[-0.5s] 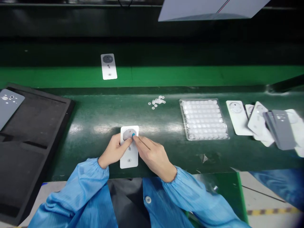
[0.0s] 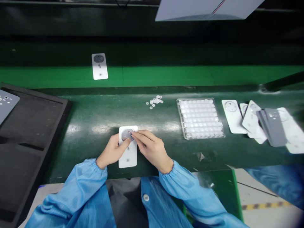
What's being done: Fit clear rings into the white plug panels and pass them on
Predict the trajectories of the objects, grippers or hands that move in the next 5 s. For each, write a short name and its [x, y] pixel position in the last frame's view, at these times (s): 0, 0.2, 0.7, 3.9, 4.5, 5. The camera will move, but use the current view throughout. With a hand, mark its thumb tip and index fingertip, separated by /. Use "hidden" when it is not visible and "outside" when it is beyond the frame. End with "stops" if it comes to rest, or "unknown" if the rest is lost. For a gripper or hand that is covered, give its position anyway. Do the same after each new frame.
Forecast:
white panel with grey reverse side: [128, 147] [127, 147] [129, 147] [126, 137] [126, 137] [122, 128]
left hand: [132, 139]/[132, 141] [132, 139]/[132, 141] [134, 138]/[135, 137] [173, 170]/[182, 164] [205, 195]/[201, 197] [128, 134]/[117, 120]
right hand: [136, 138]/[129, 135] [135, 136]/[131, 136] [145, 136]/[143, 137] [288, 217]/[231, 189] [227, 207]/[200, 183] [207, 151]/[179, 158]

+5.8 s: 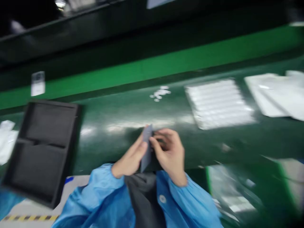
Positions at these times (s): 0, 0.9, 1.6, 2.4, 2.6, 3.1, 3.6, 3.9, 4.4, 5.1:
white panel with grey reverse side: [147, 148] [144, 142] [147, 140] stops
left hand: [149, 143]/[153, 127] [147, 136]/[147, 134] [147, 126]/[149, 133] [146, 127]/[148, 134] [146, 127]/[148, 135] [146, 127]/[149, 134] stops
right hand: [154, 141]/[156, 133] [147, 131]/[144, 135] [154, 134]/[145, 129] [149, 130]/[146, 130] [149, 130]/[146, 128] [151, 128]/[147, 131] [156, 126]/[157, 129] [151, 133]/[150, 129] [154, 130]/[150, 130] [152, 128]/[149, 129]

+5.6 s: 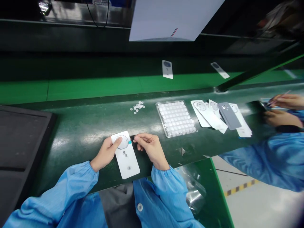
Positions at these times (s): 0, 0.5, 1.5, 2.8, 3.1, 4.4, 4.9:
white panel with grey reverse side: [125, 155] [126, 155] [122, 150] [229, 133] stops
left hand: [124, 138]/[127, 140] [125, 139]/[127, 140] [128, 138]/[121, 128] [112, 134]/[111, 122] [108, 140]/[110, 132] [182, 174]/[187, 174] unknown
right hand: [133, 137]/[133, 139] [130, 141]/[128, 141] [203, 171]/[198, 176] [188, 173]/[186, 171] [192, 169]/[189, 168] [249, 202]/[206, 158] unknown

